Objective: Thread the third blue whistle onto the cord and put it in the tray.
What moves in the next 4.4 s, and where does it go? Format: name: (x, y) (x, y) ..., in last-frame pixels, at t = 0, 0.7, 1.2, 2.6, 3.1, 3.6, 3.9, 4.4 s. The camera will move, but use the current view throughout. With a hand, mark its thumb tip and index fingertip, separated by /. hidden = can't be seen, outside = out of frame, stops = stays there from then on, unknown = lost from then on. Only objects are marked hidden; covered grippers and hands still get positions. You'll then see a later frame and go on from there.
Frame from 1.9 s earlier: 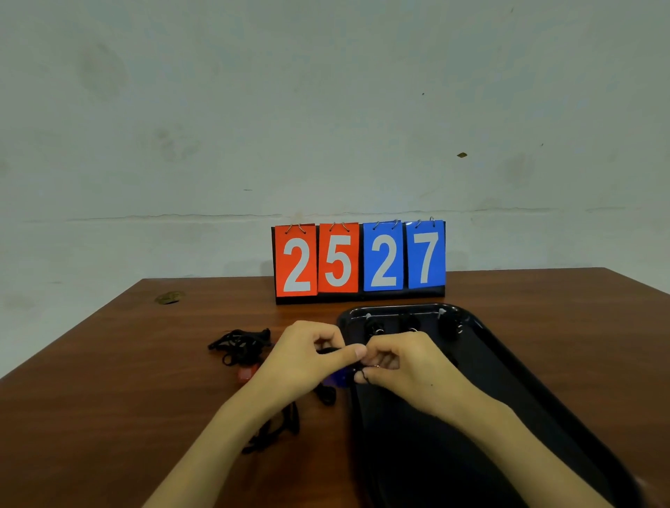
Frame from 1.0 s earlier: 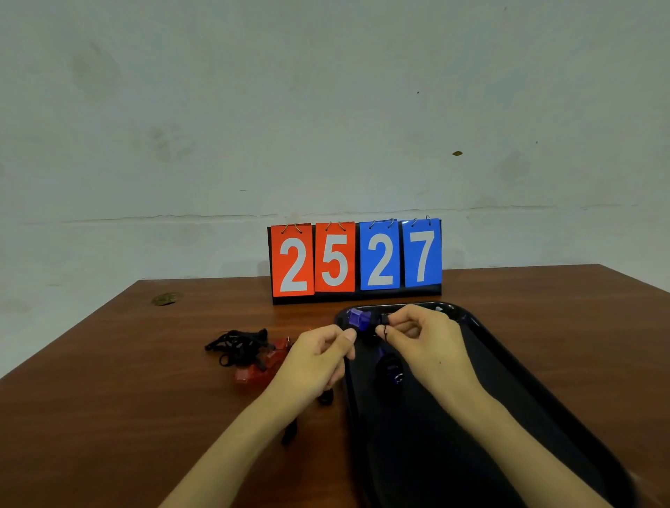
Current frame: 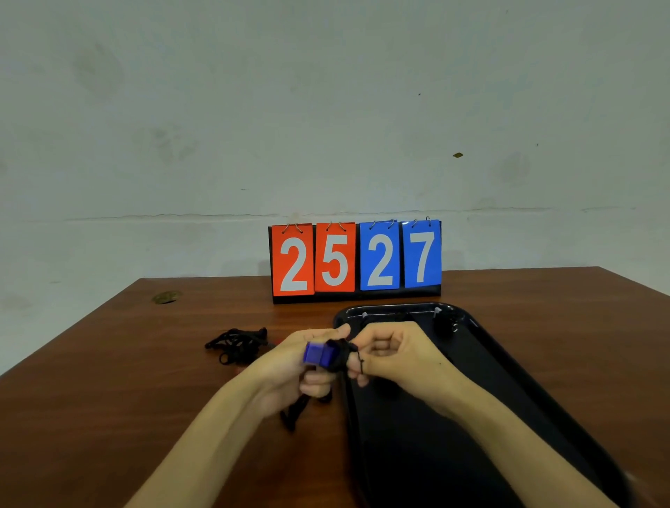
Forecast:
blue whistle with black cord: (330, 355) (359, 329) (350, 345) (338, 360) (348, 343) (349, 336) (353, 329) (429, 326)
left hand: (350, 330)/(355, 355) (357, 344)/(359, 337) (341, 326)/(356, 320) (325, 358)/(340, 347) (335, 343)/(334, 335) (335, 341)/(345, 329) (341, 338)/(353, 327) (335, 331)/(344, 323)
right hand: (347, 362)/(343, 356) (371, 337)/(374, 333) (358, 349)/(356, 338) (361, 364)/(356, 364) (361, 353)/(362, 356) (364, 350)/(359, 351) (370, 341)/(363, 340) (444, 338)/(440, 339)

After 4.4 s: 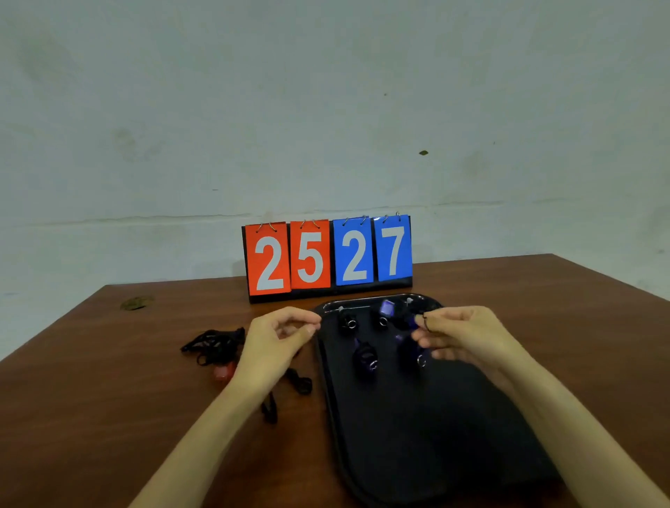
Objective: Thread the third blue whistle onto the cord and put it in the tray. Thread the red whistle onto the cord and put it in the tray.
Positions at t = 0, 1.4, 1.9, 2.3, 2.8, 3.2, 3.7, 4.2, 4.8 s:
blue whistle with black cord: (401, 314) (452, 350) stops
red whistle with black cord: hidden (286, 338) (284, 306) (311, 258) (353, 227) (420, 229) (382, 266) (362, 282) (346, 338)
left hand: (313, 324)/(321, 316) (267, 334)/(276, 319) (260, 334)/(268, 318) (320, 320)/(297, 277) (305, 279)/(307, 295) (278, 301)/(272, 319) (281, 334)/(287, 317) (350, 315)/(360, 337) (325, 337)/(325, 343)
right hand: (414, 324)/(412, 326) (290, 323)/(298, 327) (277, 316)/(285, 307) (310, 264)/(303, 267) (363, 210)/(349, 218) (433, 198)/(407, 231) (370, 268)/(361, 274) (359, 282)/(353, 295) (351, 345)/(351, 343)

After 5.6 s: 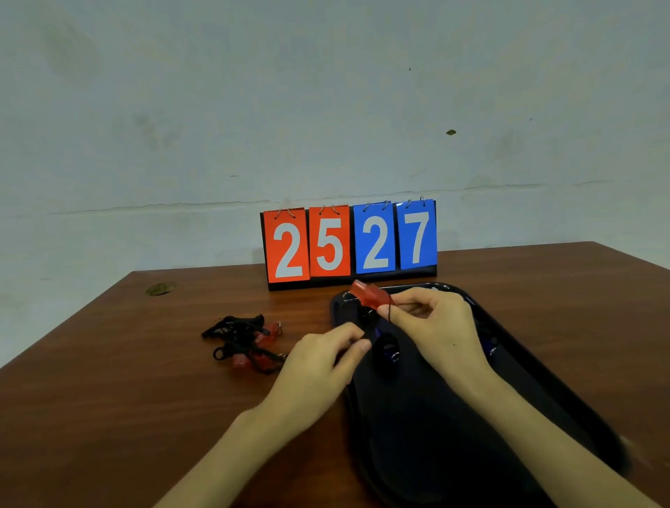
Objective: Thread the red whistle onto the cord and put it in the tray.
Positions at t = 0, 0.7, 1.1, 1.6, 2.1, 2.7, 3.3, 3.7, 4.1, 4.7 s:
red whistle with black cord: (371, 295) (332, 370) (361, 293) (368, 327) (346, 348) (379, 288) (344, 360) (346, 332) (363, 302) (346, 362)
left hand: (370, 340)/(370, 351) (355, 336)/(350, 347) (351, 315)/(357, 348) (366, 340)/(370, 352) (353, 318)/(345, 347) (353, 324)/(363, 346) (350, 324)/(348, 340) (349, 311)/(348, 347) (357, 331)/(352, 362) (362, 350)/(361, 347)
right hand: (379, 307)/(379, 297) (353, 373)/(347, 360) (376, 311)/(377, 304) (375, 330)/(370, 319) (368, 356)/(362, 353) (392, 300)/(392, 296) (362, 363)/(361, 357) (361, 344)/(363, 344) (377, 315)/(375, 313) (352, 373)/(354, 364)

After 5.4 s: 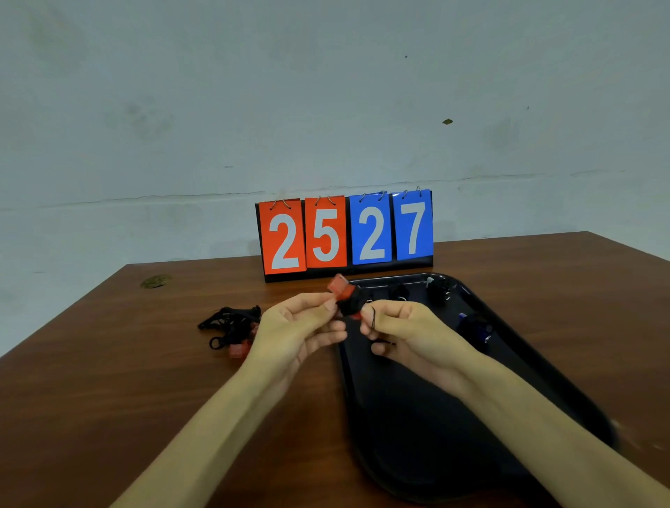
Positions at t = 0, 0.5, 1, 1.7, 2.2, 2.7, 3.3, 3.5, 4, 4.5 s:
red whistle with black cord: (348, 295) (352, 292) (348, 300) (351, 301) (352, 312) (352, 311) (352, 308) (354, 312) (348, 312) (347, 317)
left hand: (334, 309)/(341, 298) (336, 301)/(334, 281) (335, 305)/(336, 294) (340, 307)/(343, 294) (343, 318)/(346, 266) (339, 314)/(337, 290) (338, 312)/(340, 304) (337, 317)/(343, 309) (329, 306)/(339, 307) (345, 327)/(342, 325)
right hand: (357, 314)/(355, 322) (358, 307)/(342, 316) (348, 319)/(335, 329) (350, 317)/(336, 325) (346, 328)/(338, 338) (349, 326)/(340, 336) (345, 326)/(339, 339) (346, 331)/(339, 344) (345, 328)/(340, 340) (345, 334)/(338, 347)

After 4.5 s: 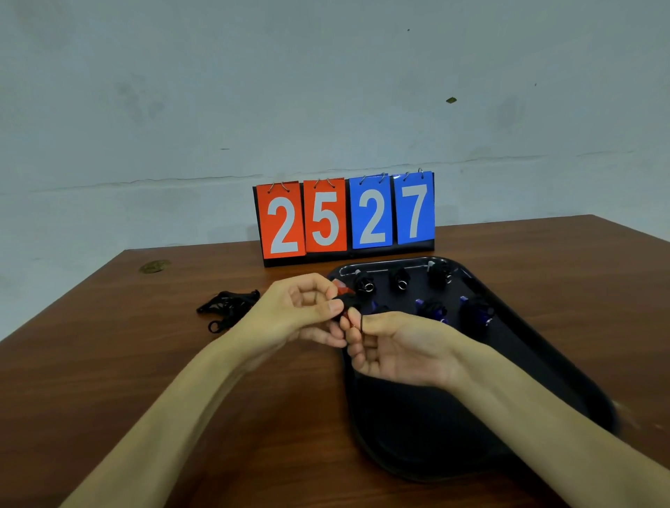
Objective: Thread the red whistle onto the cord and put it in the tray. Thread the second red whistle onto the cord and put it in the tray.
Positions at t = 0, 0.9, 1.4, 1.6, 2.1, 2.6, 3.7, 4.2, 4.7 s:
red whistle with black cord: (347, 300) (346, 300) (347, 297) (348, 288) (355, 290) (354, 285) (405, 371) (398, 367) (398, 367)
red whistle with black cord: (240, 334) (240, 334) (240, 334) (240, 334) (240, 334) (240, 334) (240, 334) (240, 334) (250, 310)
left hand: (345, 309)/(342, 307) (333, 303)/(340, 303) (336, 300)/(343, 291) (338, 290)/(340, 278) (339, 292)/(347, 277) (340, 297)/(349, 300) (402, 355)/(404, 332) (247, 331)/(262, 318) (270, 282)/(264, 263)
right hand: (344, 316)/(337, 329) (346, 322)/(338, 338) (345, 319)/(342, 326) (352, 301)/(350, 309) (359, 304)/(357, 307) (359, 307)/(353, 318) (400, 391)/(402, 355) (282, 315)/(281, 299) (250, 317)/(262, 292)

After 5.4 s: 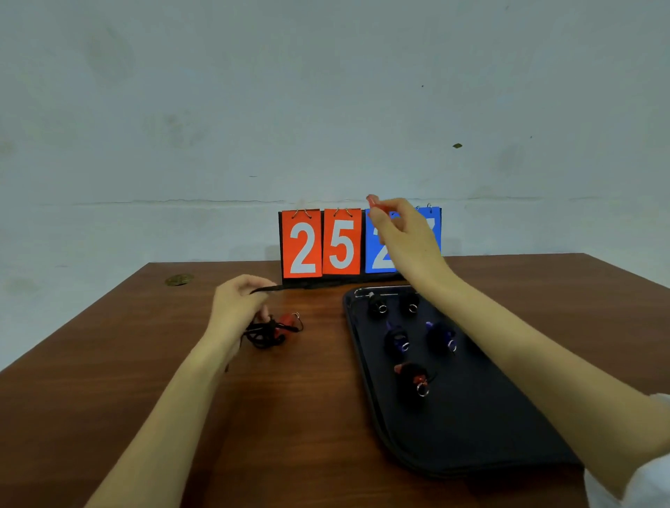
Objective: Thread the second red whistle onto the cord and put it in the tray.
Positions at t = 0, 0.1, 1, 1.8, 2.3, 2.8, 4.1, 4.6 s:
red whistle with black cord: (376, 204) (388, 213) (377, 233) (378, 273) (376, 279) (397, 283) (378, 311) (358, 334)
left hand: (268, 290)/(275, 284) (259, 289)/(266, 283) (289, 288)/(292, 285) (378, 288)/(390, 289) (375, 293)/(376, 307) (364, 317)/(365, 322) (390, 334)/(378, 351) (368, 302)/(364, 321)
right hand: (378, 205)/(373, 210) (389, 215)/(385, 217) (366, 219)/(382, 234) (380, 266)/(356, 276) (371, 290)/(369, 281) (395, 290)/(389, 286) (377, 317)/(378, 307) (371, 340)/(369, 331)

